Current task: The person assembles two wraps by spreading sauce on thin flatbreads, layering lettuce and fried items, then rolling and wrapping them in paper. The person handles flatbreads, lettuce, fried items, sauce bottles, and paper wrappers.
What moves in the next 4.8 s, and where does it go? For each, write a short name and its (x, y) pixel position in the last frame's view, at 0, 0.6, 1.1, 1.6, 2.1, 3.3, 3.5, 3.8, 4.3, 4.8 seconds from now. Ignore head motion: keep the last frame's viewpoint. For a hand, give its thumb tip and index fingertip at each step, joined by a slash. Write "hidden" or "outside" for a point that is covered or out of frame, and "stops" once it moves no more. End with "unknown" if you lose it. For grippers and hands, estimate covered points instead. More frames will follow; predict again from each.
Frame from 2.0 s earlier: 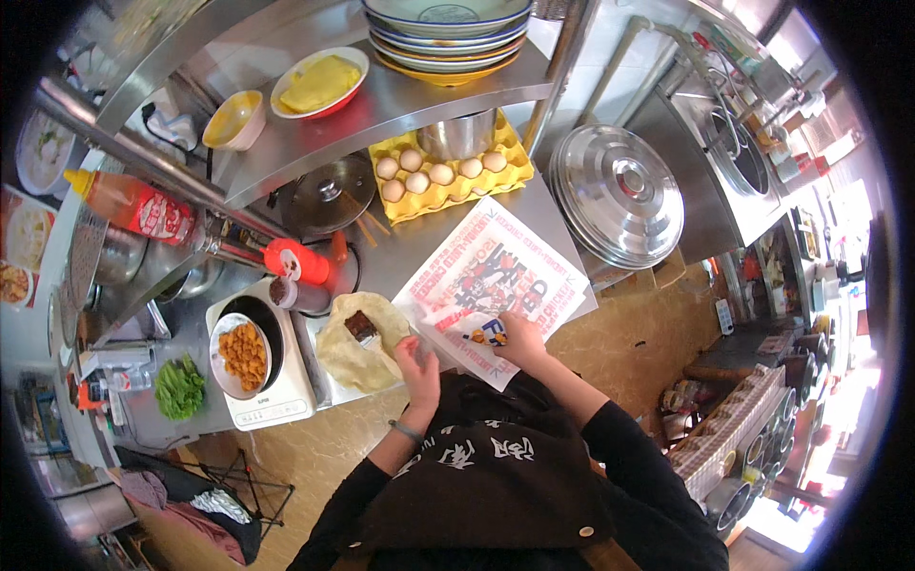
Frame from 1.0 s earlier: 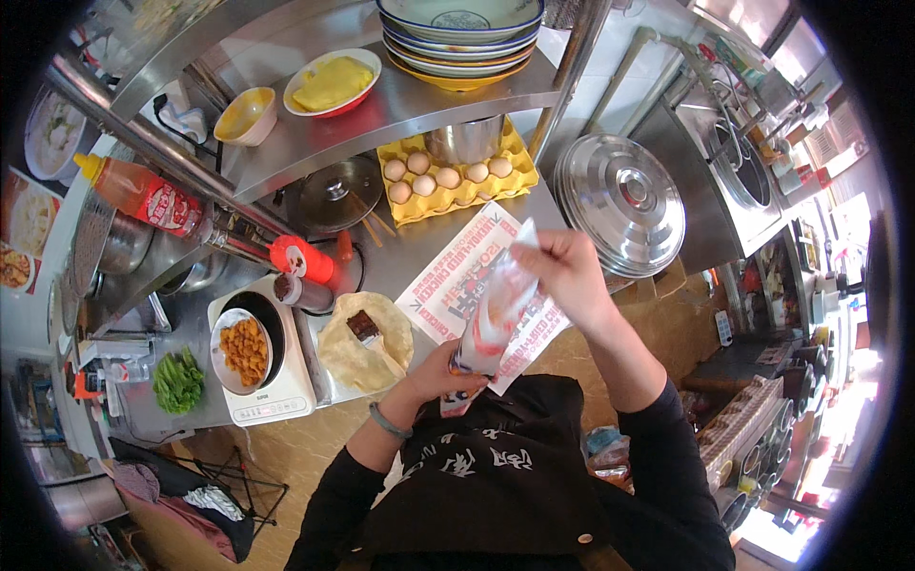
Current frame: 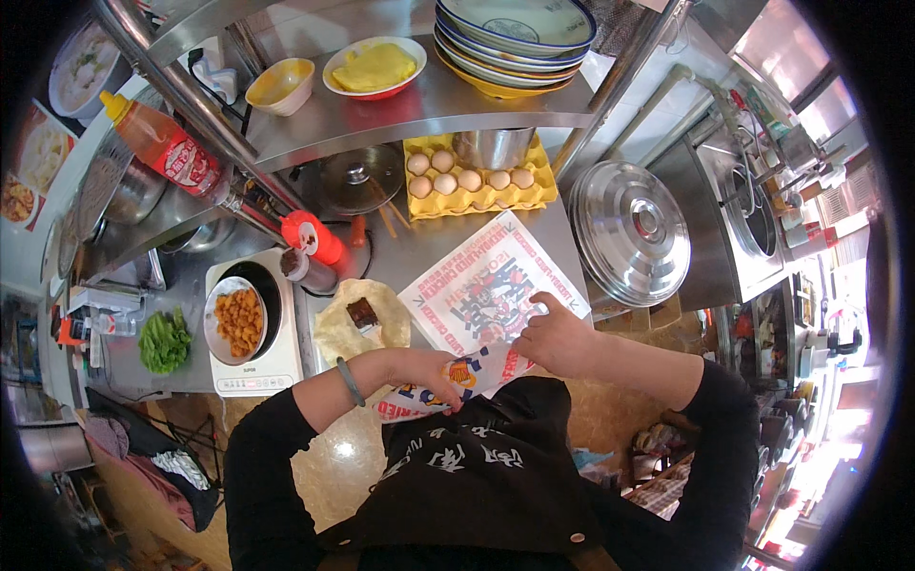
wrap rolled in printed paper: (452, 381) (472, 340) (454, 392) (474, 345) (463, 399) (205, 493) (185, 475) (176, 465) (188, 458) (172, 438)
left hand: (460, 408)/(472, 394) (455, 353)/(468, 322) (458, 413)/(476, 412) (469, 365)/(470, 339) (457, 426)/(470, 394) (211, 499)/(209, 483) (188, 478)/(189, 471) (172, 462)/(177, 459) (181, 457)/(193, 452) (167, 439)/(177, 434)
right hand: (536, 348)/(528, 343) (543, 325)/(547, 344) (532, 367)/(525, 354) (574, 305)/(543, 322) (517, 387)/(529, 378) (218, 497)/(210, 485) (194, 480)/(191, 471) (172, 433)/(175, 435) (169, 367)/(171, 362) (184, 384)/(183, 378)

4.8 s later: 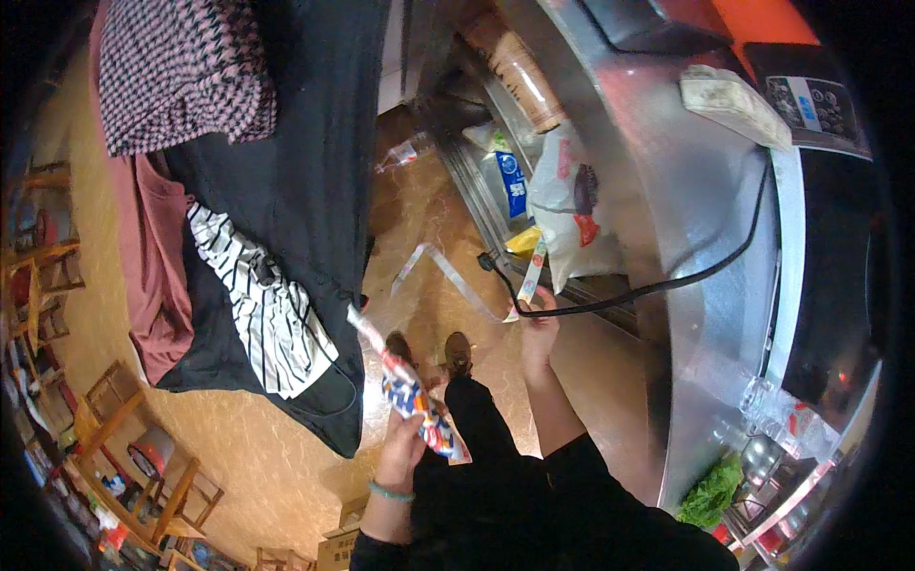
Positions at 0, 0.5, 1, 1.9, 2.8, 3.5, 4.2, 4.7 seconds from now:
wrap rolled in printed paper: (412, 395) (490, 302) (477, 303) (437, 329) (429, 323) (493, 305) (507, 327) (473, 334)
long strip of stickers: (503, 314) (517, 267) (519, 262) (476, 236) (518, 259) (530, 265) (543, 295) (518, 297)
left hand: (419, 413)/(422, 383) (483, 311)/(500, 297) (470, 310)/(490, 293) (442, 331)/(447, 312) (432, 332)/(439, 306) (493, 322)/(503, 303) (502, 357)/(519, 327) (482, 341)/(492, 322)
right hand: (518, 304)/(526, 292) (509, 297)/(519, 289) (519, 288)/(515, 277) (526, 292)/(528, 285) (522, 258)/(530, 249) (528, 278)/(525, 270) (559, 273)/(541, 262) (545, 311)/(546, 306)

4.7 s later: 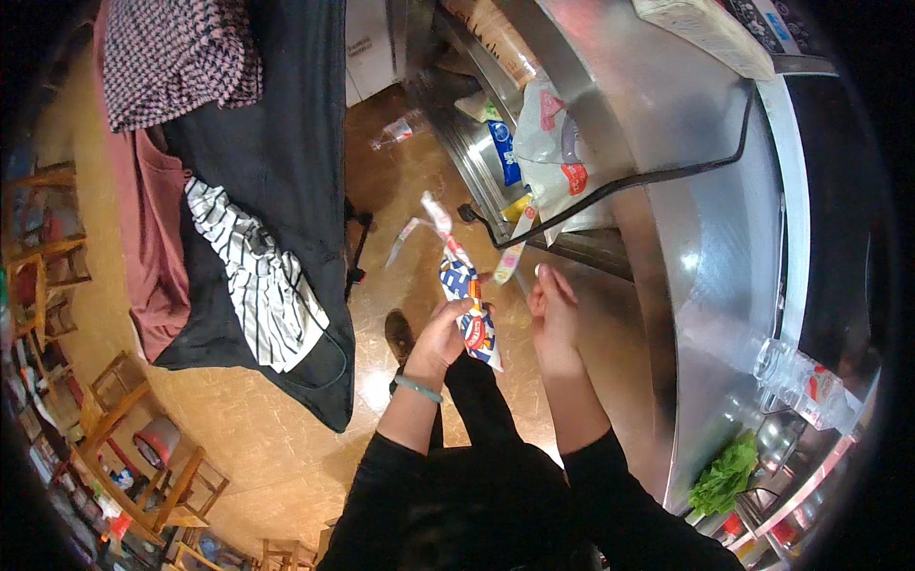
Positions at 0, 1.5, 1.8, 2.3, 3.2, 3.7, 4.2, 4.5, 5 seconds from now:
wrap rolled in printed paper: (463, 294) outside outside outside outside outside hidden hidden hidden
left hand: (472, 300)/(484, 283) outside outside outside outside outside (655, 554)/(650, 554) (647, 537)/(652, 527) (639, 534)/(636, 529)
right hand: (540, 271)/(540, 267) outside outside outside outside outside (630, 570)/(635, 567) (655, 539)/(659, 534) (657, 545)/(654, 541)

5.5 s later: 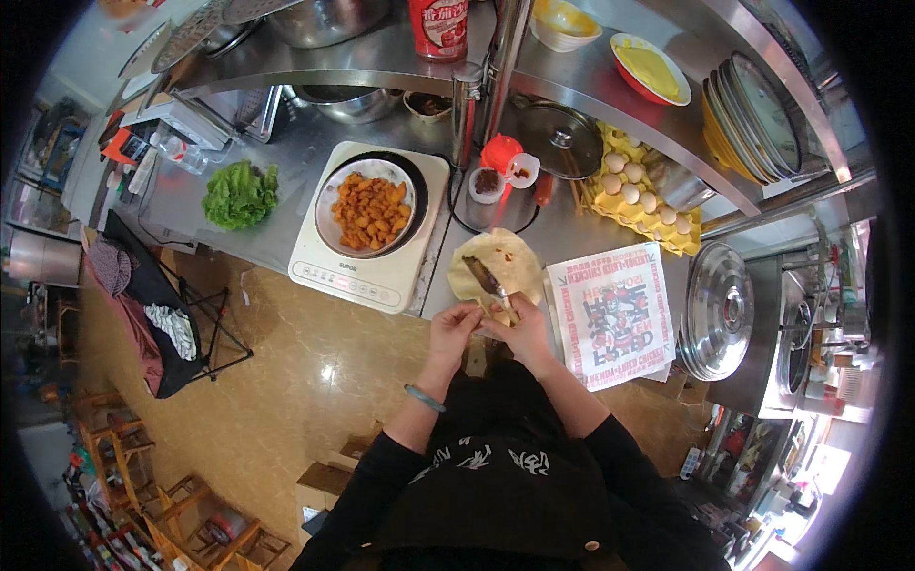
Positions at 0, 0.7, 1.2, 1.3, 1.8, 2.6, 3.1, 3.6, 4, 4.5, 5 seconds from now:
wooden-handled sauce brush: (493, 287) (570, 312) (680, 328) (684, 325) (714, 317) (695, 319) (719, 326) (769, 357) (756, 335) (724, 321) (730, 323)
thin round flatbread: (495, 273) (537, 345) (632, 349) (638, 351) (650, 348) (643, 361) (652, 340) (711, 371) (699, 351) (670, 357) (679, 367)
thin round flatbread: hidden hidden hidden hidden hidden (610, 295) (547, 318) (406, 288) (483, 268) (500, 276) (500, 276)
left hand: (478, 312)/(479, 309) (542, 338)/(537, 342) (590, 347)/(595, 339) (595, 347)/(606, 330) (590, 323)/(599, 314) (626, 328)/(617, 335) (547, 269)/(559, 269) (407, 279)/(431, 266) (435, 276)/(418, 261) (640, 333)/(652, 312) (651, 355)/(666, 336)
right hand: (488, 323)/(496, 308) (554, 345)/(555, 343) (649, 344)/(641, 332) (656, 343)/(646, 328) (693, 337)/(690, 325) (644, 345)/(648, 326) (677, 339)/(674, 327) (730, 363)/(728, 358) (726, 355)/(725, 349) (694, 344)/(690, 337) (697, 344)/(691, 337)

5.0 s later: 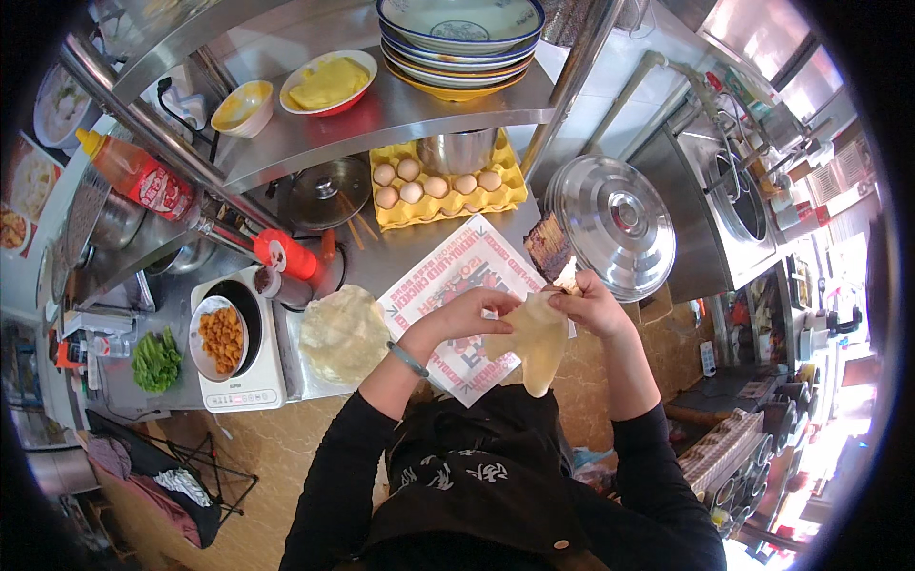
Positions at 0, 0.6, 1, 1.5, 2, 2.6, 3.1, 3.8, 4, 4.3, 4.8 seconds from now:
wooden-handled sauce brush: (558, 261) (524, 323) (502, 301) (501, 308) (500, 313) (511, 287) (457, 293) (506, 318) (537, 310) (517, 310) (452, 302)
thin round flatbread: (533, 337) (471, 313) stops
dark sauce squeeze bottle: (282, 287) (282, 287) (282, 287) (282, 287) (282, 287) (282, 287) (282, 287) (282, 287) (282, 287) (275, 283) (356, 301)
left hand: (506, 336)/(519, 305) (445, 361)/(451, 354) (430, 330)/(420, 323) (423, 340)/(417, 331) (439, 357)/(437, 350) (447, 370)/(450, 360) (443, 372)/(451, 360) (441, 370)/(448, 362) (360, 337)/(337, 334) (305, 283)/(272, 276) (365, 318)/(344, 283)
right hand: (548, 299)/(539, 294) (517, 344)/(521, 335) (520, 321)/(508, 328) (518, 322)/(518, 319) (521, 311)/(523, 307) (502, 290)/(505, 285) (489, 260)/(487, 261) (541, 309)/(538, 315) (558, 299)/(552, 303) (551, 306)/(548, 305) (475, 329)/(478, 311)

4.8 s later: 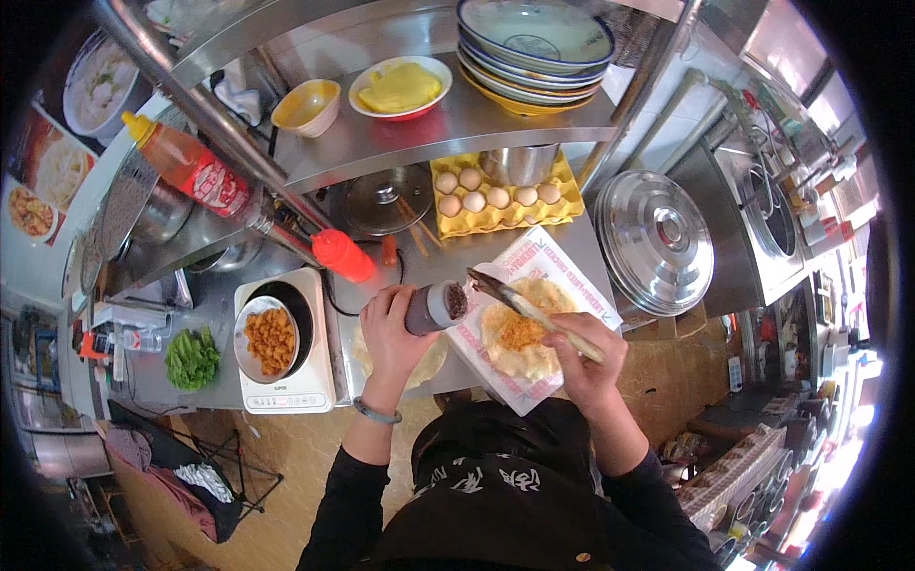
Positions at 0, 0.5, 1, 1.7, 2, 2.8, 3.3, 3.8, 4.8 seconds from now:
wooden-handled sauce brush: (532, 313) (562, 314) (590, 306) (558, 345) (554, 355) (539, 353) (598, 325) (513, 310) (570, 309)
dark sauce squeeze bottle: (429, 308) (469, 304) (469, 309) (323, 312) (327, 293) stops
left hand: (430, 325)/(413, 290) (461, 324)/(470, 284) (465, 332)/(466, 293) (346, 304)/(312, 301) (348, 299)/(312, 293) (480, 381)/(492, 363) (480, 380)/(492, 363) (485, 380)/(492, 363) (482, 354)/(474, 327)
right hand: (552, 339)/(556, 322) (598, 315)/(584, 313) (633, 309)/(616, 306) (580, 353)/(577, 346) (579, 356)/(576, 352) (578, 352)/(574, 349) (602, 323)/(601, 320) (539, 291)/(539, 287) (600, 312)/(597, 309)

